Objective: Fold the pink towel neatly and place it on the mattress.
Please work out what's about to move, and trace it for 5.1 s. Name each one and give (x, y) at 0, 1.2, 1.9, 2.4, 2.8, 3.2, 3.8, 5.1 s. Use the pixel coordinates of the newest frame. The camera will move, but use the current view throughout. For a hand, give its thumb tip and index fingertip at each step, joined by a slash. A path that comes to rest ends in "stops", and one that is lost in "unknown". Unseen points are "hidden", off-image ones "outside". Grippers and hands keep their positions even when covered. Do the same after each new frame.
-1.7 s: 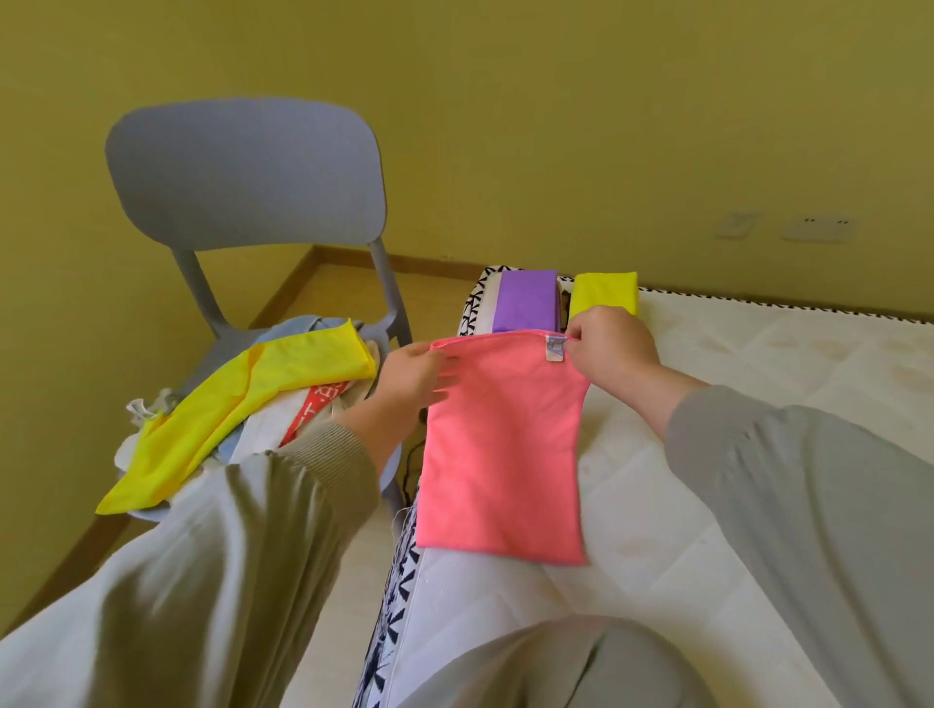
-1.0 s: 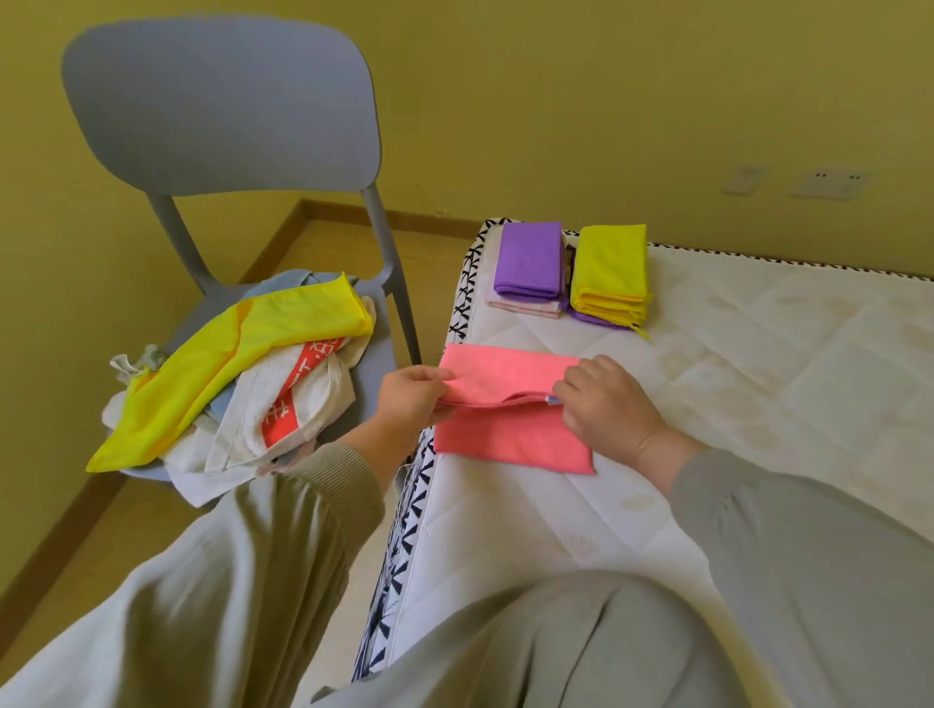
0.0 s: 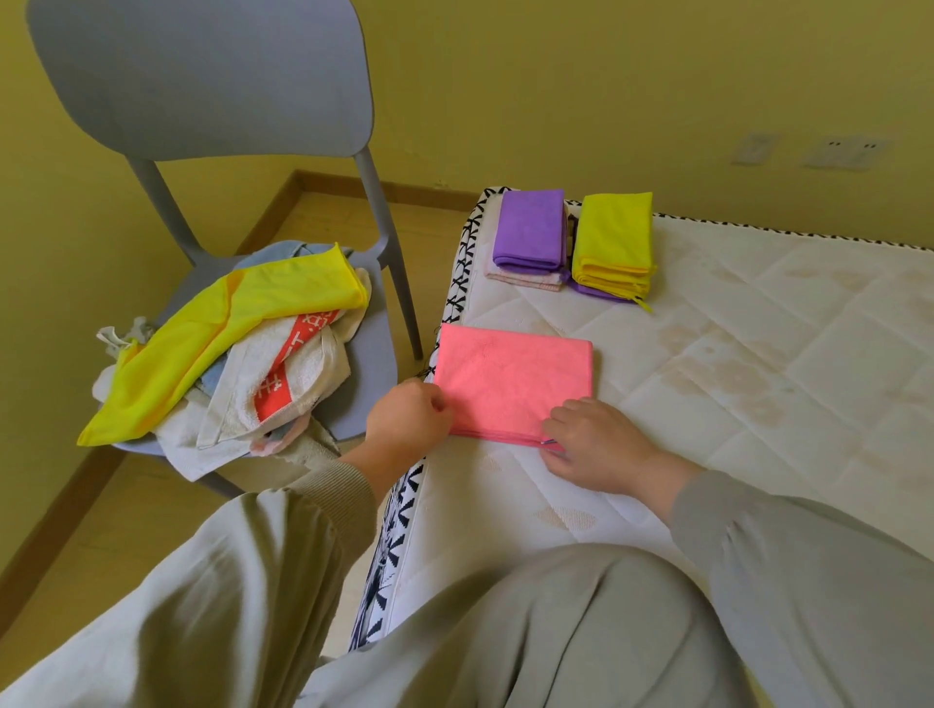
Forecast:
pink towel: (511, 384) (518, 431) (521, 434) (523, 434) (513, 415) (480, 402) (503, 397) (508, 426)
left hand: (441, 409)/(445, 417) (496, 397)/(500, 364) (492, 422)/(470, 377) (485, 426)/(461, 380) (492, 414)/(463, 345) (487, 370)/(485, 380) (465, 350)/(467, 350) (454, 409)/(453, 401)
right hand: (547, 444)/(563, 446) (542, 407)/(540, 372) (547, 415)/(571, 372) (585, 407)/(585, 407) (561, 371)/(557, 352) (540, 335)/(555, 313) (548, 368)/(547, 369) (563, 415)/(557, 401)

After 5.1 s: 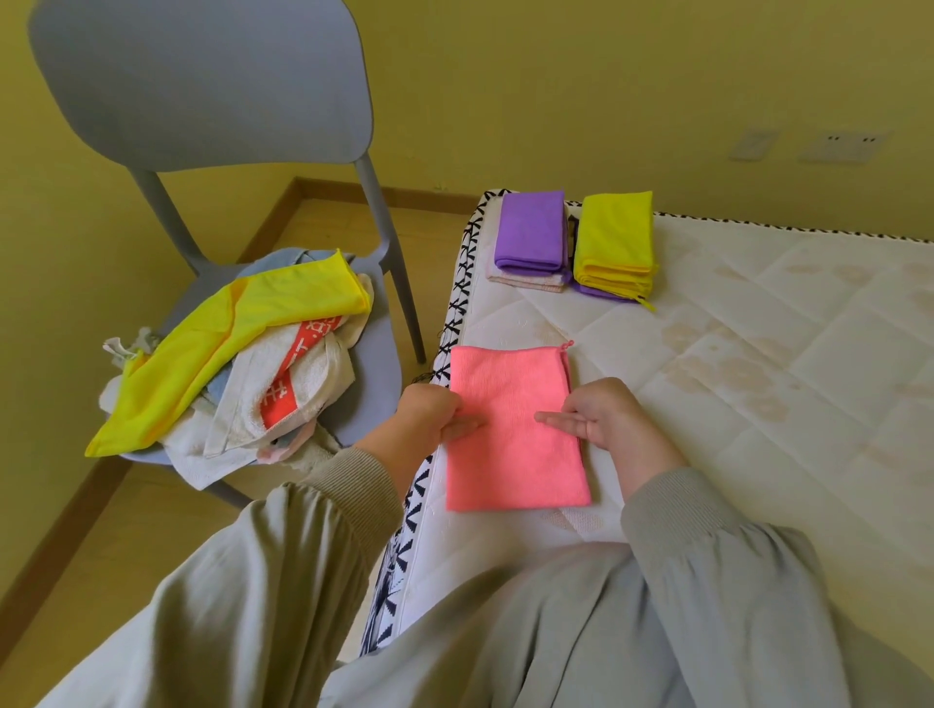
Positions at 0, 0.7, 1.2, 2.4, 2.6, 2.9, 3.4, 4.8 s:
pink towel: (514, 428) (515, 429) (507, 434) (535, 437) (534, 436) (530, 439) (519, 437) (534, 352)
left hand: (459, 412)/(458, 404) (446, 404)/(456, 398) (459, 420)/(442, 392) (530, 438)/(521, 387) (528, 439)/(520, 388) (522, 443)/(511, 388) (497, 447)/(477, 393) (461, 344)/(471, 346)
right hand: (569, 416)/(562, 402) (558, 387)/(558, 397) (539, 426)/(554, 425) (563, 390)/(571, 412) (569, 396)/(579, 386) (545, 413)/(556, 377) (551, 410)/(592, 396) (561, 352)/(544, 349)

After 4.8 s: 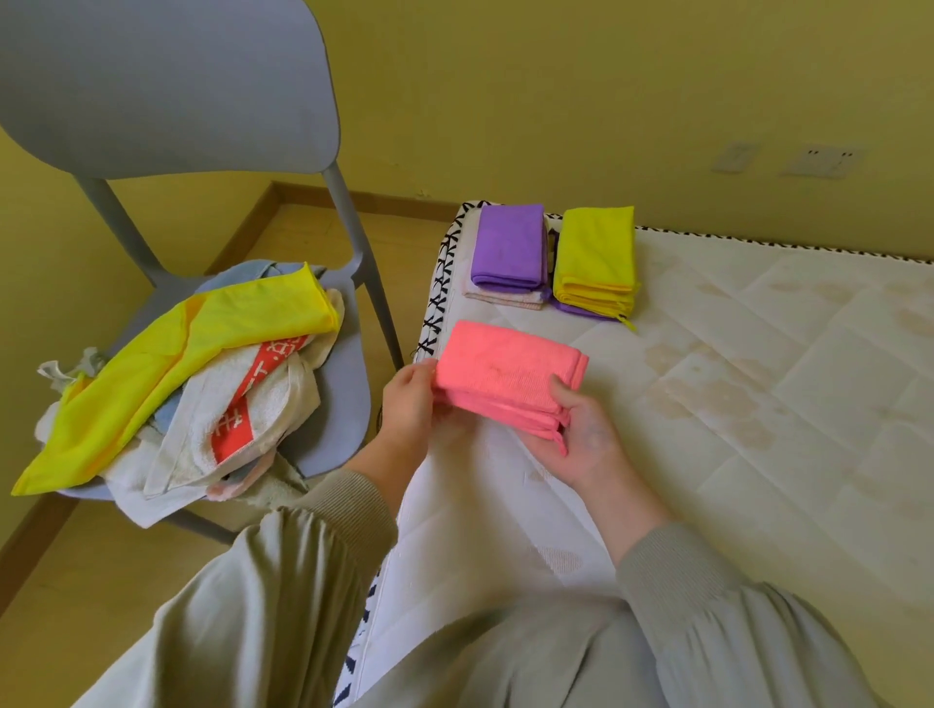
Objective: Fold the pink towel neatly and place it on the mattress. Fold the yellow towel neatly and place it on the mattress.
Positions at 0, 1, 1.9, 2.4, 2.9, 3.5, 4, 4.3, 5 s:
pink towel: (509, 377) (559, 123) (491, 238) (491, 246) (506, 239) stops
yellow towel: (163, 358) (163, 358) (163, 358) (163, 358) (163, 358) (163, 358) (208, 340) (187, 348) (61, 435)
left hand: (434, 366)/(444, 369) (498, 352)/(486, 315) (497, 349)/(485, 313) (496, 351)/(483, 317) (481, 376)/(473, 326) (191, 379)/(203, 316) (119, 404)/(130, 337) (54, 328)/(78, 288) unknown
right hand: (537, 377)/(520, 373) (553, 173)/(553, 123) (488, 193)/(504, 191) (486, 251)/(499, 218) (501, 259)/(515, 232) (291, 343)/(296, 300) (236, 364)/(231, 343) (178, 319)/(182, 285) outside

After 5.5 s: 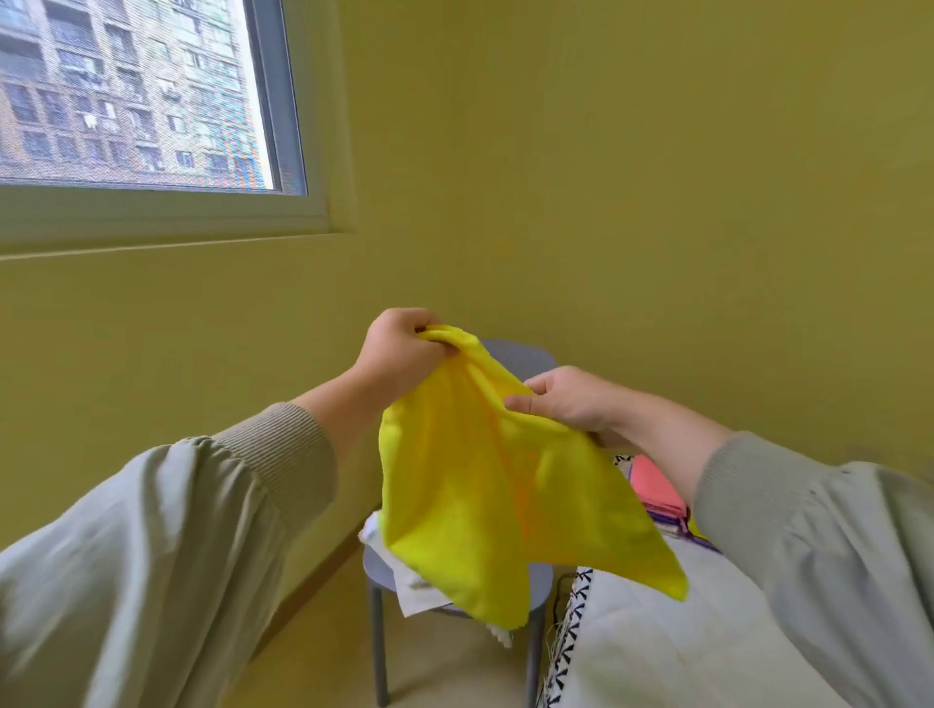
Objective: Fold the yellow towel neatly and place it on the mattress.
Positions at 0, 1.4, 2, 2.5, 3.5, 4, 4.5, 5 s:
yellow towel: (489, 482) (460, 537) (495, 537) (476, 522) (549, 489) (712, 652) outside (692, 647)
left hand: (446, 345)/(445, 344) (482, 384)/(468, 407) (504, 421)/(483, 428) (420, 424)/(436, 432) (461, 348)/(463, 364) (638, 443)/(603, 460) (583, 548)/(579, 553) (599, 511)/(588, 499)
right hand: (501, 405)/(504, 419) (502, 415)/(502, 421) (513, 381)/(521, 394) (517, 357)/(525, 374) (651, 390)/(642, 393) (736, 479)/(734, 486) (776, 576)/(791, 578) (748, 520)/(751, 530)

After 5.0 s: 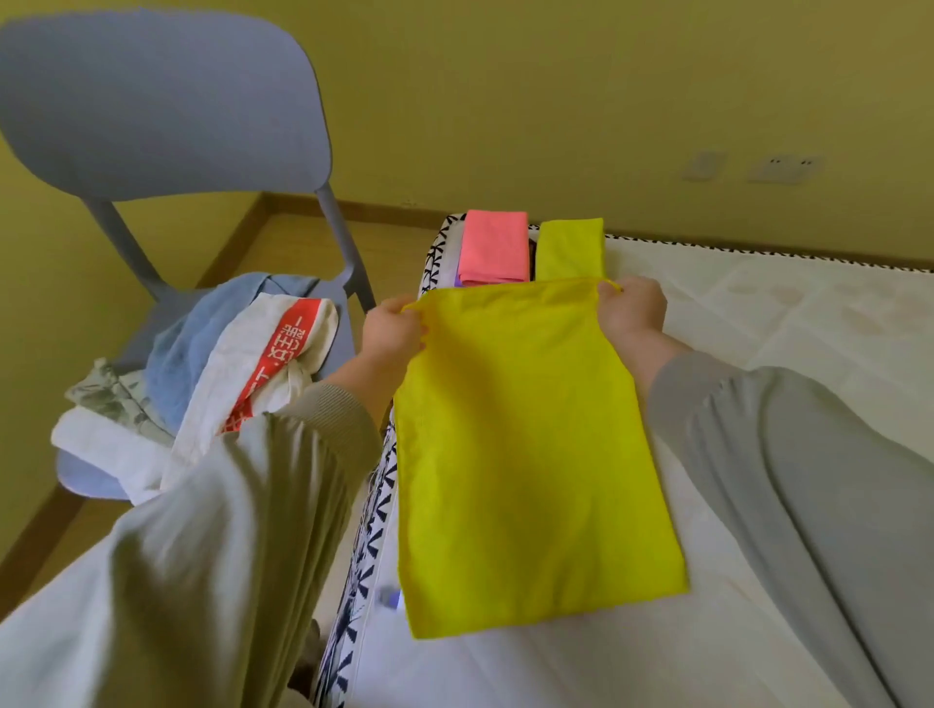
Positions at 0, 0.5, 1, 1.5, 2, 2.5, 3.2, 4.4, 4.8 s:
yellow towel: (528, 445) (514, 431) (513, 431) (513, 434) (514, 453) (514, 451) (511, 429) (532, 439) (547, 500)
left hand: (411, 314)/(398, 296) (438, 463)/(439, 420) (406, 509)/(378, 557) (425, 547)/(426, 542) (390, 572)/(397, 560) (367, 589)/(412, 521) (438, 548)/(410, 520) (345, 314)/(328, 306) (356, 384)/(321, 383)
right hand: (601, 283)/(603, 293) (496, 469)/(508, 436) (494, 465)/(505, 421) (489, 483)/(501, 431) (494, 606)/(490, 507) (518, 580)/(489, 509) (506, 517)/(544, 520) outside (686, 272)/(748, 301)

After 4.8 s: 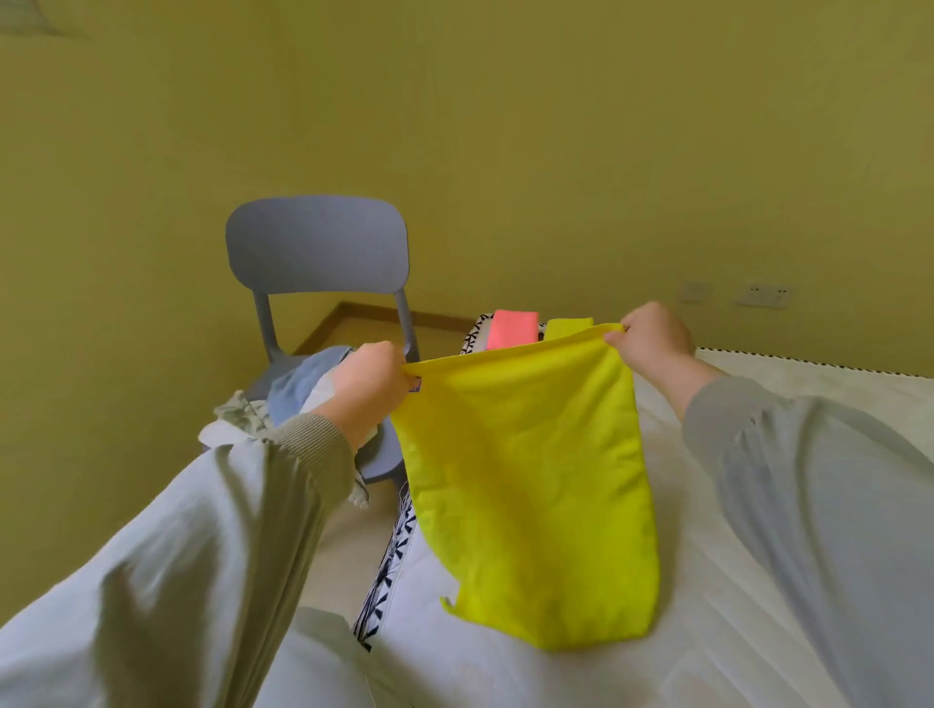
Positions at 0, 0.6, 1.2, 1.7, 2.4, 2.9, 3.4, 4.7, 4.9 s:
yellow towel: (533, 482) (528, 466) (529, 461) (531, 469) (525, 478) (523, 503) (508, 506) (524, 512) (524, 512)
left hand: (419, 379)/(401, 377) (430, 373)/(434, 372) (443, 425)/(439, 417) (458, 506)/(460, 504) (455, 513)/(447, 527) (433, 519)/(422, 538) (478, 481)/(482, 449) (470, 502)/(455, 469) (463, 507)/(450, 471)
right hand: (610, 330)/(634, 340) (595, 341)/(588, 347) (596, 394)/(593, 389) (623, 456)/(623, 461) (616, 490)/(631, 505) (626, 520)/(634, 533) (509, 482)/(514, 453) (582, 494)/(601, 470) (591, 490)/(625, 478)

